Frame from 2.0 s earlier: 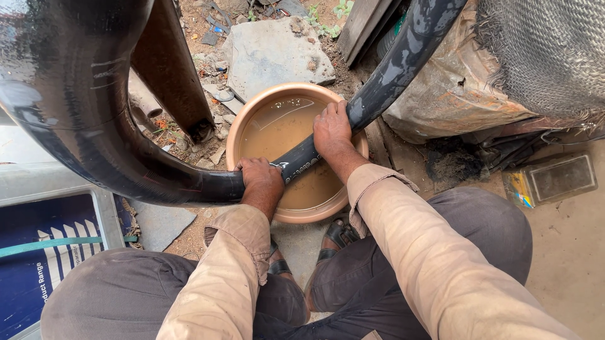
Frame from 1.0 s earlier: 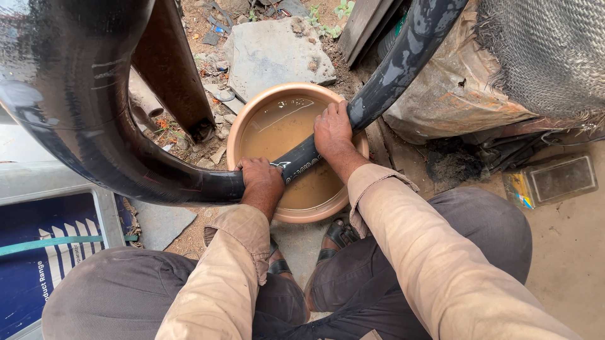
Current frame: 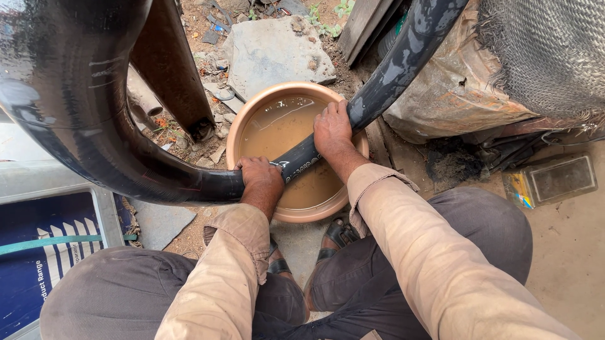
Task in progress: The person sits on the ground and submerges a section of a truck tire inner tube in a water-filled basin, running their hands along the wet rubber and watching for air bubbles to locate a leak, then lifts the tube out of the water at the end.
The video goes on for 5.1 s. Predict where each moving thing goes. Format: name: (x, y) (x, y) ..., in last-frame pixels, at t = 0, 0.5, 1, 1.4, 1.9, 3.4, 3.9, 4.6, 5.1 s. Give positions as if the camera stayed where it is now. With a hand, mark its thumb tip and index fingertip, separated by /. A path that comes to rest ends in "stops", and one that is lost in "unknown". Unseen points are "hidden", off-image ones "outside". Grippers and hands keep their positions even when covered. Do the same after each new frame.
black rubber inner tube: (299, 159) (301, 157) (309, 155) (331, 154) (388, 169) (427, 171) (431, 169) (418, 161) (413, 160)
left hand: (274, 187)/(275, 170) (276, 181)/(276, 169) (268, 183)/(284, 162) (273, 202)/(290, 161) (298, 225)/(338, 172) (336, 268)/(344, 169) (399, 225)/(372, 136) (388, 222)/(364, 162) (388, 222)/(355, 159)
right hand: (322, 128)/(327, 117) (325, 126)/(328, 115) (335, 125)/(335, 118) (360, 90)/(384, 70) (475, 80)/(458, 45) (556, 135)/(489, 24) (527, 140)/(491, 21) (490, 119)/(467, 40) (482, 119)/(462, 39)

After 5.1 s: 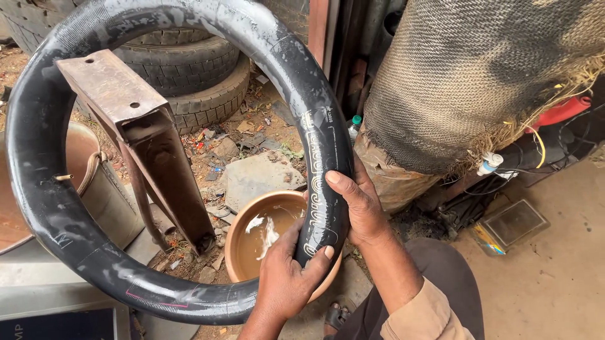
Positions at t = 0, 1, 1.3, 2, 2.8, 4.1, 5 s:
left hand: (329, 252)/(306, 221) (328, 251)/(305, 223) (327, 251)/(305, 219) (338, 265)/(331, 237) (337, 263)/(330, 233) (337, 262)/(330, 235) (337, 263)/(327, 240)

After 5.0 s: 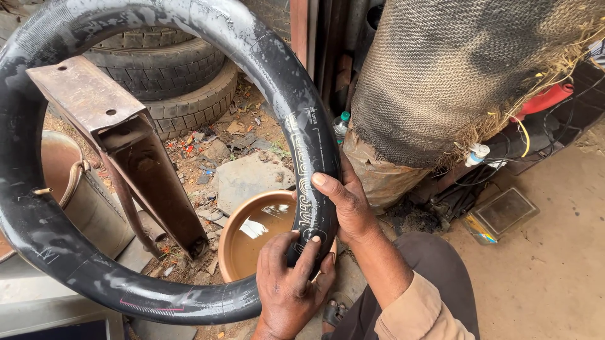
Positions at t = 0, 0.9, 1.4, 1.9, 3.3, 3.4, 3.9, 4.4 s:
left hand: (329, 261)/(316, 239) (329, 262)/(317, 238) (326, 261)/(318, 232) (327, 262)/(318, 234) (328, 257)/(314, 234) (333, 256)/(320, 228) (339, 258)/(330, 233) (331, 262)/(315, 239)

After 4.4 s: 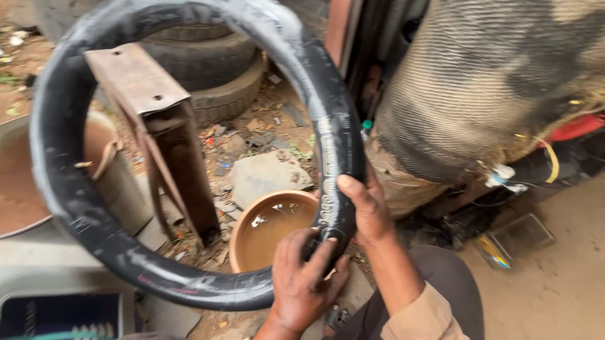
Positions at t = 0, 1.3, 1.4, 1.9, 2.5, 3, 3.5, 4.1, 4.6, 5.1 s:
black rubber inner tube: (337, 210) (338, 207) (338, 207) (338, 206) (338, 207) (328, 216) (325, 219) (359, 198) (355, 202) (344, 222)
left hand: (346, 261)/(335, 237) (340, 260)/(337, 231) (340, 260)/(337, 231) (340, 259)/(336, 233) (341, 260)/(338, 232) (331, 260)/(317, 237) (333, 260)/(292, 218) (365, 247)/(333, 206) (355, 261)/(323, 217) (350, 285)/(313, 224)
right hand: (344, 178)/(340, 149) (343, 178)/(338, 149) (343, 178)/(338, 150) (343, 178)/(338, 149) (344, 177)/(339, 147) (335, 185)/(331, 151) (335, 191)/(328, 152) (314, 164)/(317, 150) (359, 170)/(359, 152) (356, 171)/(346, 160)

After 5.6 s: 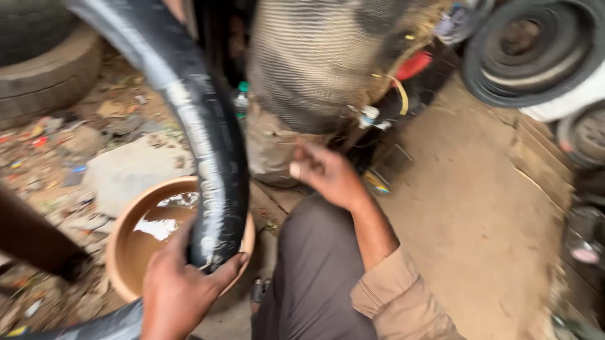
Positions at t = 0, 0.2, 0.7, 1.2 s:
black rubber inner tube: (221, 203) (211, 205) (211, 207) (244, 196)
left hand: (245, 255)/(198, 217) (233, 260)/(189, 219) (235, 260)/(196, 226) (260, 238)/(218, 203)
right hand: (294, 171)/(298, 144) (331, 197)/(314, 197) (343, 229)/(345, 224) (350, 198)/(354, 184)

